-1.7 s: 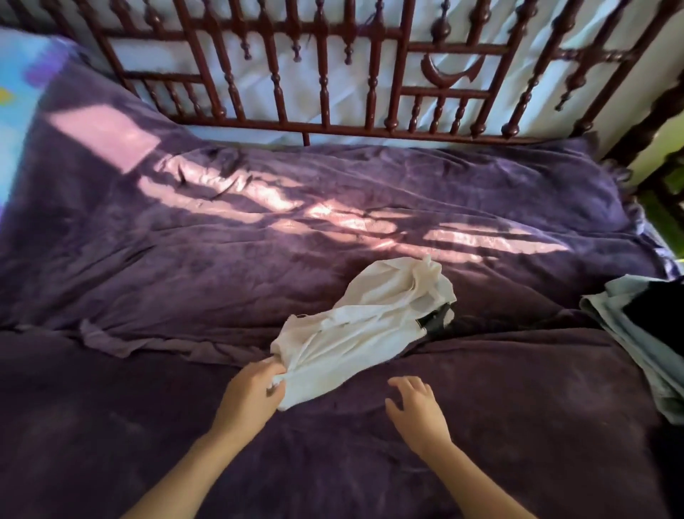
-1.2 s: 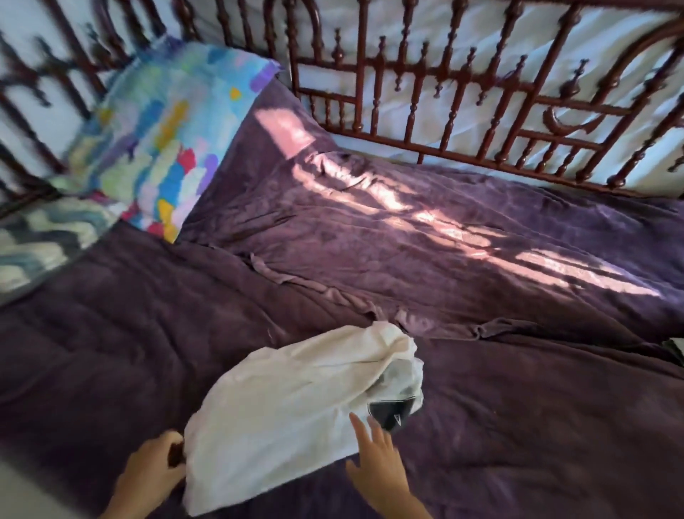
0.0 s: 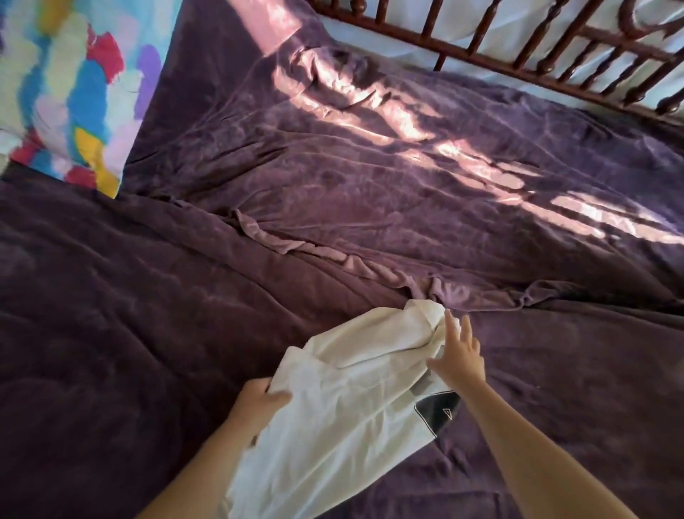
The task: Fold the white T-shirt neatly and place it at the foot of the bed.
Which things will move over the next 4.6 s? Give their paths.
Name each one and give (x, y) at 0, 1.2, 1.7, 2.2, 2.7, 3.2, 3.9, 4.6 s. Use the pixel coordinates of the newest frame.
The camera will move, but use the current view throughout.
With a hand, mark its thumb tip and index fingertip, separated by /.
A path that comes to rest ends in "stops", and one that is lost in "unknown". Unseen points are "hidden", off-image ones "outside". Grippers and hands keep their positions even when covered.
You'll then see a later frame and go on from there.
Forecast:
white T-shirt with black print: (342, 405) (306, 268) (309, 266) (302, 320) (303, 320) (306, 345) (301, 342) (348, 270)
left hand: (296, 396)/(291, 401) (208, 396)/(188, 375) (200, 335)/(207, 344) (157, 358)/(167, 362) (202, 393)/(204, 392) (77, 514)/(127, 441) (151, 507)/(181, 473) unknown
right hand: (430, 359)/(447, 308) (400, 361)/(427, 337) (413, 319)/(417, 325) (432, 333)/(426, 338) (378, 431)/(383, 431) (486, 460)/(500, 480) unknown

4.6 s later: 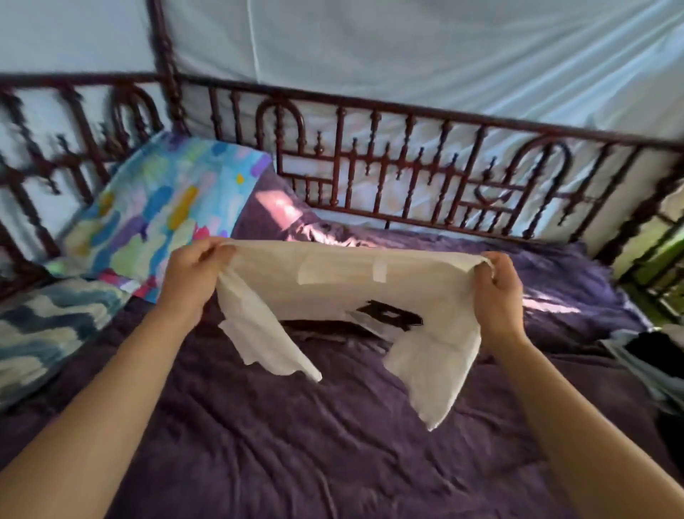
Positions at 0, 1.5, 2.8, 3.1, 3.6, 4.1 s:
white T-shirt with black print: (353, 289) (340, 429) (337, 450) (337, 450) (342, 439) (354, 423)
left hand: (229, 245)/(237, 243) (251, 450)/(221, 440) (268, 455)/(253, 437) (308, 421)/(294, 406) (331, 413)/(319, 400) (333, 423)/(327, 416)
right hand: (480, 266)/(471, 268) (421, 492)/(430, 488) (449, 468)/(463, 469) (438, 401)/(448, 409) (437, 390)/(447, 394) (439, 359)/(444, 361)

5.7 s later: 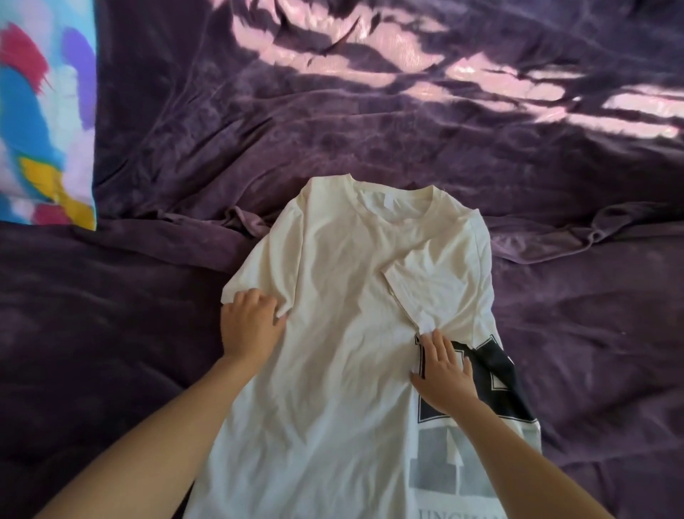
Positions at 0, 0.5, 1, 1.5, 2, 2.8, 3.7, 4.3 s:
white T-shirt with black print: (358, 358) (378, 362) (385, 341) (383, 294) (387, 323) (382, 354) (378, 431) (379, 430)
left hand: (281, 335)/(268, 327) (363, 231)/(362, 236) (336, 293)/(324, 286) (311, 208)/(298, 203) (278, 294)/(289, 276) (309, 288)/(316, 248) (238, 473)/(257, 431) (300, 361)/(295, 360)
right hand: (410, 365)/(422, 327) (408, 367)/(421, 327) (437, 326)/(433, 314) (462, 231)/(467, 227) (514, 307)/(510, 289) (474, 312)/(465, 265) (483, 486)/(496, 460) (489, 374)/(477, 370)

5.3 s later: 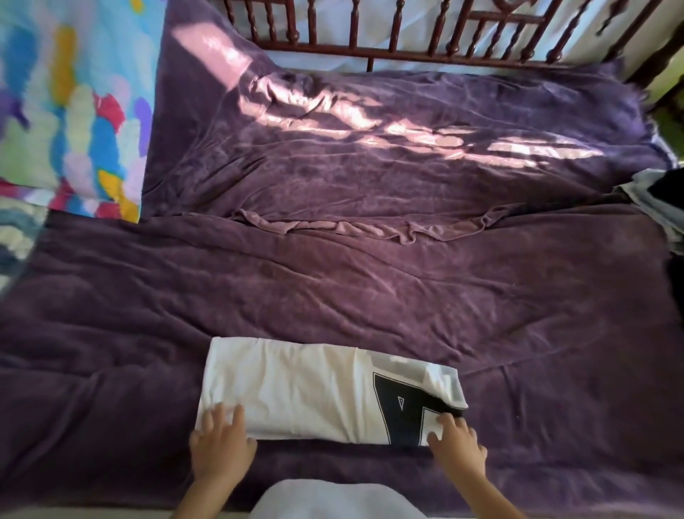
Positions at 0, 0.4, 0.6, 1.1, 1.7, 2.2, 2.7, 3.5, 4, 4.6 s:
white T-shirt with black print: (329, 393) (331, 393) (327, 393) (329, 392) (269, 391) (274, 389) (255, 389) (252, 387) (261, 388) (254, 388)
left hand: (256, 459)/(241, 414) (251, 450)/(237, 409) (251, 449)/(235, 412) (252, 430)/(238, 419) (233, 362)/(242, 370) (249, 358)/(250, 360) (223, 384)/(191, 349) (178, 404)/(198, 372) (229, 374)/(225, 343) (220, 483)/(239, 400)
right hand: (429, 427)/(435, 412) (445, 404)/(472, 404) (430, 404)/(439, 402) (434, 396)/(438, 401) (225, 420)/(245, 380) (301, 431)/(313, 403) (256, 449)/(254, 405) (269, 400)/(270, 366) (313, 403)/(333, 382) (314, 459)/(297, 393)

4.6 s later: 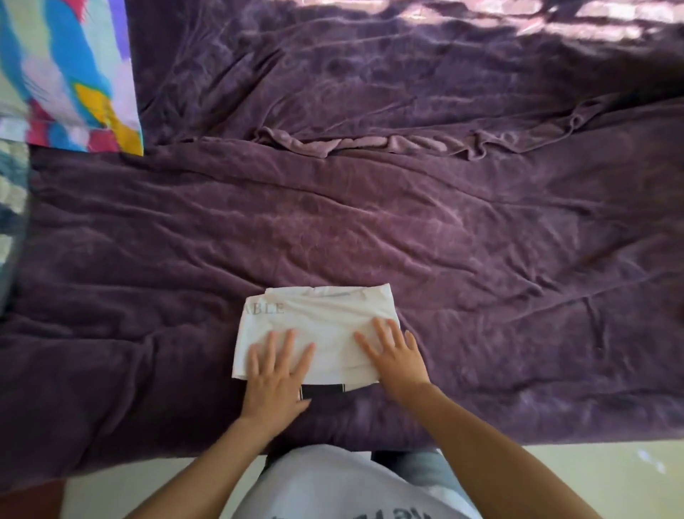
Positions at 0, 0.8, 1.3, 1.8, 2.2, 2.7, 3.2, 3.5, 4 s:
white T-shirt with black print: (317, 337) (323, 315) (533, 225) outside outside hidden outside outside outside
left hand: (302, 429)/(306, 351) (295, 342)/(308, 322) (420, 233)/(512, 168) unknown
right hand: (392, 402)/(363, 338) (402, 387)/(381, 333) outside outside unknown

